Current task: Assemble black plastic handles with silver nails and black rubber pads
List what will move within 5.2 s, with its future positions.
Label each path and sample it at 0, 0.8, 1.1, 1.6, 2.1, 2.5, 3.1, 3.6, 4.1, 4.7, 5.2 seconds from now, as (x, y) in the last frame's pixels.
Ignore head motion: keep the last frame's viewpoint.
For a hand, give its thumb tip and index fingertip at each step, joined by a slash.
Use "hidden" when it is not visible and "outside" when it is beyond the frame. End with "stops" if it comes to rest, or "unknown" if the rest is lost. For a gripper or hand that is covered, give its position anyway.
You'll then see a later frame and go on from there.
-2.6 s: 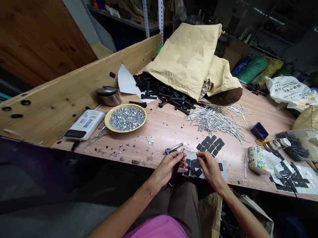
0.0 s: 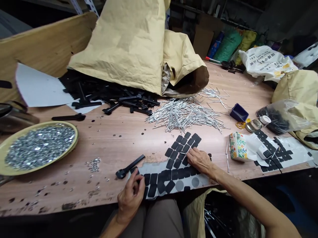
black plastic handle with nail: (189, 155) (185, 161) (219, 197) hidden hidden hidden hidden hidden hidden hidden hidden
black plastic handle with nail: (129, 167) (129, 167) (134, 161) (107, 162) (110, 134) (114, 126) (112, 122) hidden hidden hidden hidden
bunch of black plastic handles: hidden hidden hidden hidden hidden hidden hidden (100, 124) (123, 122) (106, 121) (109, 121)
left hand: (141, 180)/(137, 169) (141, 180)/(143, 169) (128, 169)/(133, 162) (100, 164)/(106, 158) (101, 135)/(116, 132) (113, 124)/(116, 129) (117, 117)/(124, 121) (114, 118)/(114, 117) (132, 122)/(135, 121) (115, 115)/(122, 117) (114, 114)/(122, 115)
right hand: (193, 147)/(192, 151) (191, 157)/(190, 160) (225, 202)/(225, 200) (147, 168)/(147, 166) (143, 106)/(143, 102) (143, 112)/(145, 110) (141, 122)/(135, 122) (131, 121)/(128, 117) (148, 98)/(148, 100) (121, 116)/(127, 119) (127, 95)/(129, 95)

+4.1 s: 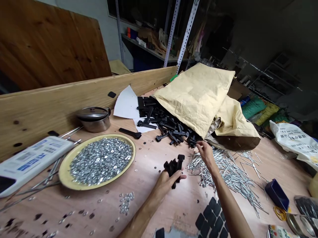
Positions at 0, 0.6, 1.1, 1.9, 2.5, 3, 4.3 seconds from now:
bunch of black plastic handles: (174, 167) (164, 163) (164, 162) (175, 168) (184, 180) (179, 177) (181, 175)
left hand: (183, 172)/(183, 170) (177, 162)/(175, 161) (174, 159)/(173, 157) (187, 176)/(184, 170) (184, 179)/(189, 173) (186, 179)/(185, 170) (185, 176)/(187, 172)
right hand: (197, 146)/(194, 146) (174, 159)/(174, 161) (180, 136)/(181, 135) (195, 155)/(191, 154) (202, 172)/(195, 166) (190, 151)/(191, 157) (184, 153)/(186, 157)

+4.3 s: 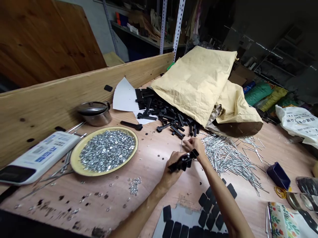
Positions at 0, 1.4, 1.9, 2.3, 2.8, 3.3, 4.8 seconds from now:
bunch of black plastic handles: (183, 161) (180, 173) (180, 170) (187, 174) (180, 179) (180, 170) (209, 175)
left hand: (186, 162)/(188, 158) (195, 188)/(192, 174) (192, 182)/(190, 174) (196, 187)/(195, 178) (192, 189)/(189, 181) (189, 182)/(188, 176) (216, 178)/(209, 176)
right hand: (186, 141)/(187, 145) (213, 170)/(210, 168) (207, 158)/(204, 156) (212, 178)/(213, 176) (203, 163)/(202, 165) (208, 162)/(203, 159) (220, 191)/(211, 174)

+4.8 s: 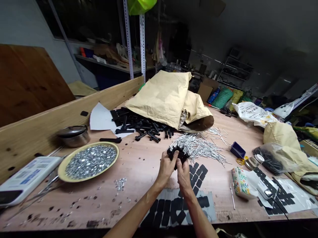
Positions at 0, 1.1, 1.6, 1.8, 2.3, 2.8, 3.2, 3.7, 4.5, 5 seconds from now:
bunch of black plastic handles: (178, 155) (181, 161) (199, 164) (172, 162) (160, 154) (163, 154) stops
black plastic handle with nail: hidden hidden hidden hidden hidden (164, 169) (166, 202) (104, 227) (120, 226) (127, 228)
left hand: (178, 151)/(177, 154) (180, 159)/(181, 157) (174, 158)/(168, 162) (168, 156)/(168, 161) (160, 150)/(160, 153) (168, 171)/(170, 176) (174, 192)/(178, 191) (114, 218)/(120, 215) (125, 216)/(140, 202) (131, 220)/(144, 205)
right hand: (180, 157)/(177, 152) (186, 161)/(185, 159) (193, 160)/(190, 158) (173, 160)/(173, 161) (163, 153)/(167, 149) (178, 179)/(174, 181) (179, 190)/(179, 185) (128, 198)/(124, 199) (135, 200)/(145, 191) (141, 212)/(132, 212)

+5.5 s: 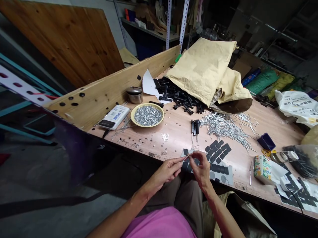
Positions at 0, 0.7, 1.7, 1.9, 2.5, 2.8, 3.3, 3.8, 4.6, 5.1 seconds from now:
black plastic handle with nail: (181, 163) (184, 162) (184, 163) (185, 163) (187, 167) (188, 168) (193, 169) (195, 169) (233, 154) (228, 152)
left hand: (185, 162)/(187, 157) (188, 161)/(189, 156) (189, 163)/(190, 157) (188, 164)/(190, 158) (190, 170)/(193, 166) (190, 169)/(195, 171) (192, 169)/(194, 168) (202, 160)/(204, 160) (194, 156)/(193, 149) (202, 149)/(201, 142)
right hand: (190, 157)/(193, 155) (193, 156)/(194, 155) (194, 160)/(190, 160) (194, 159)/(191, 156) (196, 166)/(190, 163) (196, 166)/(191, 165) (198, 167)/(195, 168) (204, 161)/(198, 163) (229, 155)/(226, 158) (225, 153)/(223, 157)

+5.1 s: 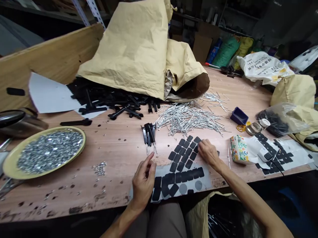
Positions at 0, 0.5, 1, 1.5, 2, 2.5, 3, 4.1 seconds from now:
black plastic handle with nail: (200, 145) (212, 161) hidden hidden hidden hidden hidden hidden
black plastic handle with nail: hidden hidden hidden (133, 146) (80, 194) (81, 192) (89, 188) (109, 198)
left hand: (154, 165)/(154, 154) (153, 158)/(154, 149) (150, 145)/(157, 141) (142, 151)/(148, 146) (77, 188)/(97, 176) (80, 182)/(102, 170) (83, 183)/(110, 167) (113, 197)/(128, 188)
right hand: (197, 149)/(196, 154) (210, 160)/(210, 166) (185, 163)/(183, 162) (130, 120)/(128, 120) (110, 157)/(111, 161) (113, 156)/(109, 155) (98, 168)/(105, 163) (112, 195)/(114, 190)

